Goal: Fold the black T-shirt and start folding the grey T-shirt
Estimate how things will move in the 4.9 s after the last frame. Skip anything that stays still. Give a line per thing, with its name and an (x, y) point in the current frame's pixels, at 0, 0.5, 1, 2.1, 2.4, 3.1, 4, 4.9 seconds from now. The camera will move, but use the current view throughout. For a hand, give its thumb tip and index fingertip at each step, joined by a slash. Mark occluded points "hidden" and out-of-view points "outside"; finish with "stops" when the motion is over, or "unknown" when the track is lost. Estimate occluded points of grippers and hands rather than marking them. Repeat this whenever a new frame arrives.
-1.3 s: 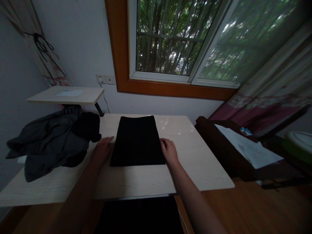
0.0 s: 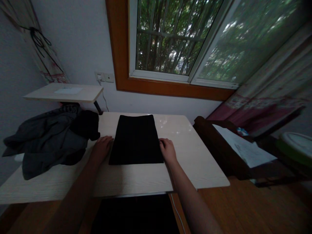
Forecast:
left hand: (109, 143)/(114, 139) (109, 143)/(114, 139) (112, 145)/(117, 138) (104, 158)/(120, 148) (105, 157)/(120, 149) (115, 162)/(121, 150) (107, 158)/(119, 151) (104, 161)/(113, 155)
right hand: (161, 142)/(158, 140) (161, 142)/(158, 140) (160, 143)/(157, 139) (155, 164)/(153, 154) (156, 162)/(153, 155) (159, 162)/(154, 157) (162, 161)/(155, 154) (163, 161)/(158, 158)

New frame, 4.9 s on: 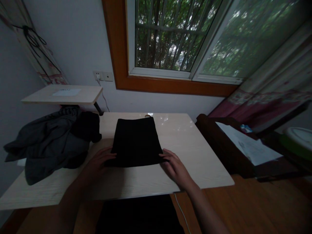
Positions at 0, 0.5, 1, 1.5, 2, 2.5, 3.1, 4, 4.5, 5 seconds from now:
left hand: (107, 163)/(116, 157) (106, 152)/(108, 147) unknown
right hand: (166, 163)/(161, 159) (171, 146)/(168, 145) (153, 134)/(157, 126) (154, 145)/(157, 133) (155, 142)/(158, 133) (141, 138)/(138, 131) (148, 138)/(149, 130) (147, 157)/(145, 143) (151, 156)/(149, 145) (151, 155)/(151, 158)

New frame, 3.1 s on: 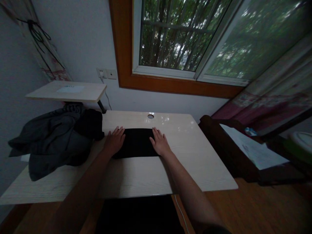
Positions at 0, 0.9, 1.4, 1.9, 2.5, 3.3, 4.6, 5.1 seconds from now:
left hand: (124, 136)/(125, 130) (126, 159)/(129, 145) (116, 155)/(122, 145) (111, 151)/(117, 142) (119, 145)/(124, 138) (126, 134)/(125, 127) (127, 135)/(129, 128) (127, 135)/(128, 133)
right hand: (151, 138)/(152, 129) (150, 157)/(148, 143) (154, 156)/(153, 145) (154, 155)/(154, 158) (149, 147)/(144, 141) (149, 141)/(148, 131) (158, 142)/(155, 135) (158, 142)/(155, 135)

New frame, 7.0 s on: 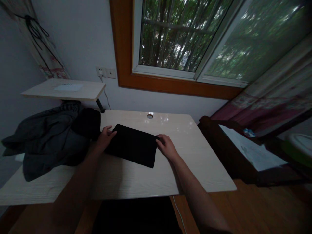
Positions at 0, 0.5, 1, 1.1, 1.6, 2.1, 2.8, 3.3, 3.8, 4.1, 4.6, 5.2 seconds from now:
black T-shirt: (134, 145) (133, 143) (132, 144) (132, 144) (131, 143) (133, 144) (136, 151) (136, 152) (137, 151) (137, 152) (151, 148) (166, 145)
left hand: (116, 132)/(112, 127) (113, 132)/(111, 128) (130, 136)/(133, 129) (130, 135)/(132, 128) (118, 134)/(120, 128) (112, 150)/(116, 140) (116, 141)/(117, 135) (117, 143)/(118, 135) (117, 143)/(118, 135) (116, 143)/(118, 135) (116, 143)/(118, 136) (116, 143)/(119, 141)
right hand: (157, 140)/(157, 138) (156, 134)/(157, 133) (133, 142)/(133, 134) (134, 141)/(135, 132) (146, 139)/(145, 131) (148, 138)/(148, 135) (149, 143)/(149, 141) (142, 141)/(145, 134) (144, 142)/(148, 135) (144, 144)/(148, 134) (160, 139)/(163, 132) (172, 137)/(172, 130)

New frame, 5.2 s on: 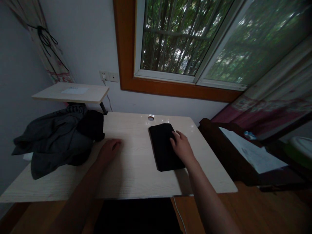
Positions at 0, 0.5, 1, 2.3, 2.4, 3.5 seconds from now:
black T-shirt: (166, 146) (170, 146) (185, 143) (198, 142) stops
right hand: (172, 138)/(172, 132) (152, 148)/(149, 141) (169, 142)/(168, 136) (186, 151)/(183, 143) (187, 151)/(183, 143) (163, 146)/(164, 139)

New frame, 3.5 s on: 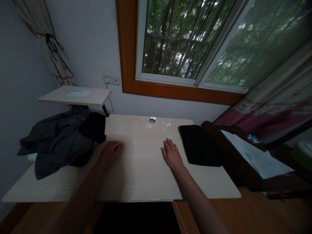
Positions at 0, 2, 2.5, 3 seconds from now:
grey T-shirt: (57, 140) hidden hidden (132, 169)
right hand: (163, 149)/(164, 141) (165, 149)/(164, 143) (165, 149)/(164, 143) (160, 157)/(159, 143)

